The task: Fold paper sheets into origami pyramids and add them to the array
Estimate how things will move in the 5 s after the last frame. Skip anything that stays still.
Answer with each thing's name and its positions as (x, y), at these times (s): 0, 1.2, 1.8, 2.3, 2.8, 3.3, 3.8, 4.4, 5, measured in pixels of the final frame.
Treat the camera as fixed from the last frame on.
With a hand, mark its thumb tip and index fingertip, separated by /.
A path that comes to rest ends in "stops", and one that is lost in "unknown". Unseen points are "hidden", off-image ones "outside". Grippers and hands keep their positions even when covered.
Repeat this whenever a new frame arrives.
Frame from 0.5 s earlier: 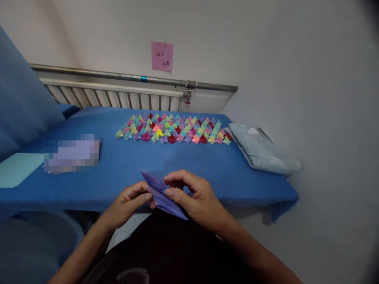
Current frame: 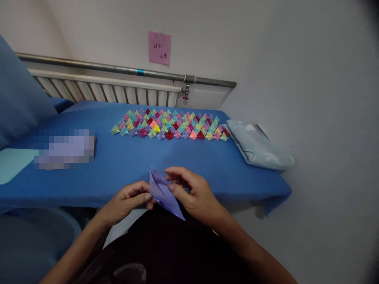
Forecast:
folded lavender paper sheet: (164, 193) (167, 195) (165, 202) (161, 191) (165, 189) (165, 188) (166, 186) (168, 182) (170, 181)
left hand: (152, 194)/(152, 200) (165, 175)/(161, 186) (166, 181)/(156, 187) (159, 174)/(152, 181) (163, 174)/(158, 179) (167, 178)/(159, 183) (164, 174)/(160, 182) (166, 184)/(159, 190) (165, 179)/(159, 182)
right hand: (171, 185)/(162, 173) (169, 185)/(165, 184) (167, 194)/(161, 192) (181, 188)/(174, 183) (166, 188)/(168, 181) (164, 190)/(165, 193) (168, 188)/(173, 195) (177, 174)/(176, 173) (178, 177)/(174, 172)

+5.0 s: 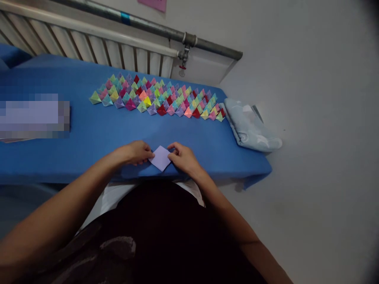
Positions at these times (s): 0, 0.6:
left hand: (156, 157)/(150, 160) (156, 155)/(158, 153)

